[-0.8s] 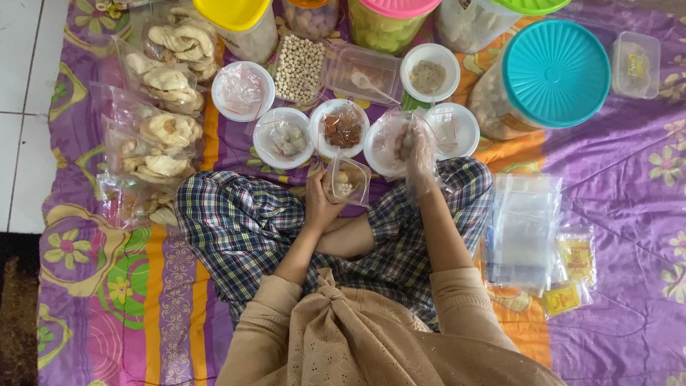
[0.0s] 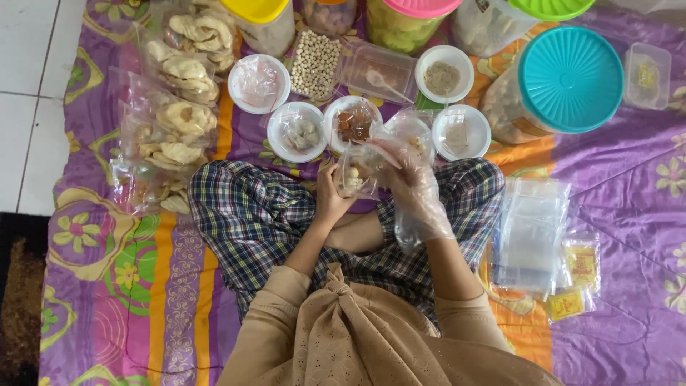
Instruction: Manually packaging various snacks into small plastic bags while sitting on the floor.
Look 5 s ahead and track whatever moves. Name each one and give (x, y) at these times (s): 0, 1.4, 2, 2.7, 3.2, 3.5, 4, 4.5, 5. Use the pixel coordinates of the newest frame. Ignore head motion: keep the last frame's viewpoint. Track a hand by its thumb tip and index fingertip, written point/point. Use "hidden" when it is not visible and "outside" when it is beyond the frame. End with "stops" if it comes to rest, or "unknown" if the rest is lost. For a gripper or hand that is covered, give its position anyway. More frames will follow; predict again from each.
small clear sachet of pale seasoning: (371, 157) (359, 166) (358, 169) (361, 175) (358, 180) stops
left hand: (354, 191)/(337, 162) (357, 195)/(340, 165) (360, 194)/(341, 168) (362, 193)/(345, 171) (363, 195)/(343, 172) (361, 196)/(344, 172) (358, 198)/(343, 170) (364, 200)/(344, 168) (366, 201)/(342, 161)
right hand: (373, 161)/(367, 144) (372, 186)/(375, 172) (372, 183)/(370, 181) (385, 185)/(382, 189) (377, 177)/(375, 175) (363, 188)/(368, 184) (367, 187)/(357, 171) (371, 185)/(357, 180) (361, 180)/(345, 163)

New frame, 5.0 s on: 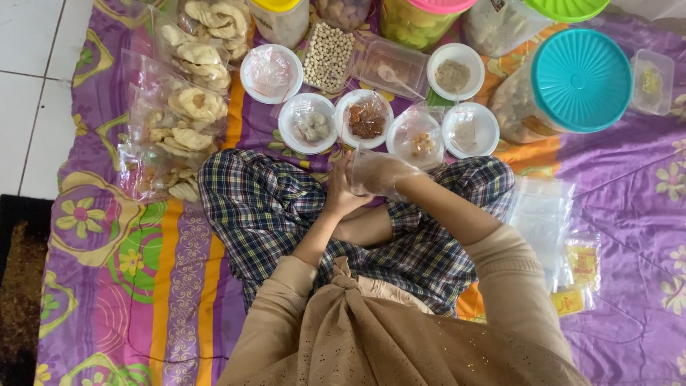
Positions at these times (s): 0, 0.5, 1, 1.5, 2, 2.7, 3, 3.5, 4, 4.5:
small sachet of red-brown seasoning: hidden hidden hidden (372, 120) (371, 118) (377, 151) (361, 171) (363, 173) stops
right hand: (368, 171)/(352, 154) (415, 118)/(408, 107) (381, 128)/(387, 117) (369, 136)/(386, 119) (376, 123)/(382, 121) (382, 153)/(385, 149) (367, 176)/(370, 174) (373, 176)/(370, 176) (366, 171)/(369, 167) (408, 139)/(409, 131)

